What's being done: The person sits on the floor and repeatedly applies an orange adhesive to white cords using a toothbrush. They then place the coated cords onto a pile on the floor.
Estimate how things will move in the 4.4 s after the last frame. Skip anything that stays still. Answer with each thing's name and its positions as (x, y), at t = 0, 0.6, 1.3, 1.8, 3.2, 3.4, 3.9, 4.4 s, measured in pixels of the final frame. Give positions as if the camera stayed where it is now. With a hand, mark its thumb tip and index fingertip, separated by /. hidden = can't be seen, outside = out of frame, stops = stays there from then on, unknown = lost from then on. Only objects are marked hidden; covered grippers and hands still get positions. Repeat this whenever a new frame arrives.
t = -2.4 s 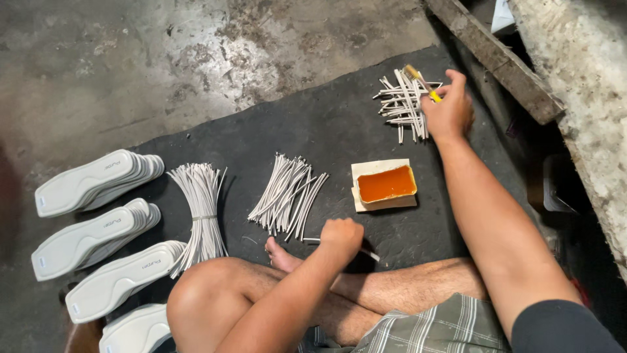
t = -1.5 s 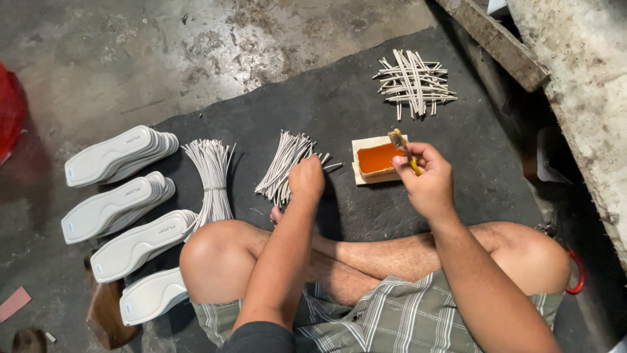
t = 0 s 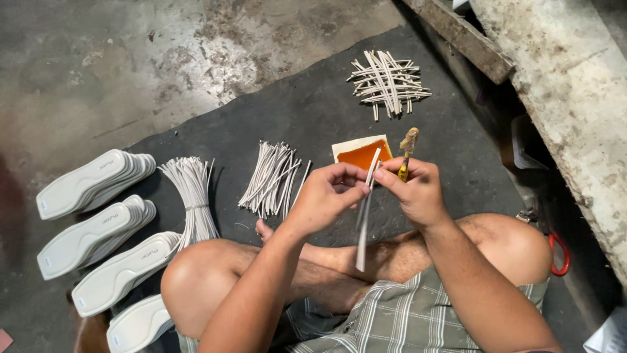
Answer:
yellow toothbrush: (404, 167) (413, 166) (403, 170) (391, 168) (390, 174) (369, 189) (384, 173) (393, 157)
small bunch of white cords: (366, 208) (367, 209) (363, 212) (326, 204) (341, 191) (333, 164) (337, 159) (336, 201)
left hand: (364, 190)/(366, 178) (370, 188)/(370, 181) (372, 187)/(369, 177) (333, 173)/(329, 169) (343, 158)/(342, 154) (324, 140)/(321, 138) (350, 187)/(359, 174) (344, 174)/(342, 169)
right hand: (379, 174)/(379, 169) (388, 173)/(384, 168) (380, 178)/(377, 173) (382, 168)/(381, 159) (366, 178)/(365, 169) (350, 198)/(346, 198) (368, 185)/(370, 191) (387, 161)/(391, 148)

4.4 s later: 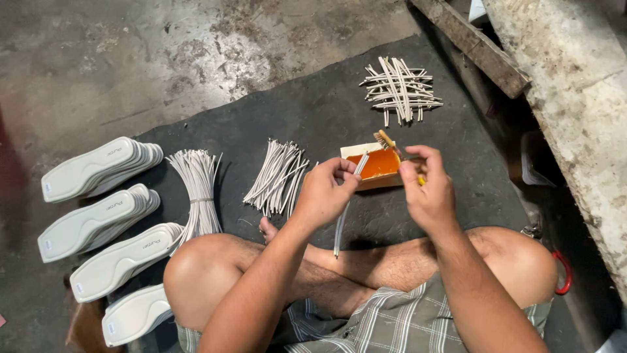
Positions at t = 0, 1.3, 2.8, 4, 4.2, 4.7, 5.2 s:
yellow toothbrush: (407, 164) (386, 182) (391, 177) (428, 179) (430, 179) (430, 185) (431, 194)
small bunch of white cords: (346, 204) (358, 188) hidden hidden hidden hidden hidden
small bunch of white cords: hidden hidden (299, 185) (381, 230) (381, 229) (379, 221) (376, 238)
left hand: (356, 178)/(354, 172) (352, 163)/(351, 157) (307, 186)/(306, 182) (389, 208)/(387, 201) (388, 209)/(390, 203) (387, 211)/(389, 206) (387, 217)/(394, 219)
right hand: (401, 167)/(405, 154) (364, 193)/(368, 175) (375, 179)/(380, 175) (402, 188)/(390, 190) (404, 191)/(393, 190) (402, 192)/(393, 186) (400, 206)/(396, 204)

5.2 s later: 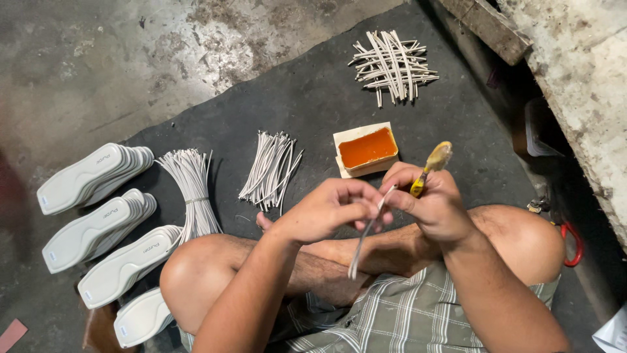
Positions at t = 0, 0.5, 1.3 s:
small bunch of white cords: (365, 230) (365, 217) (333, 205)
left hand: (375, 208)/(383, 209) (378, 191)/(376, 177) (340, 171)/(340, 168)
right hand: (390, 195)/(386, 194) (388, 179)/(384, 176) (405, 172)/(402, 165)

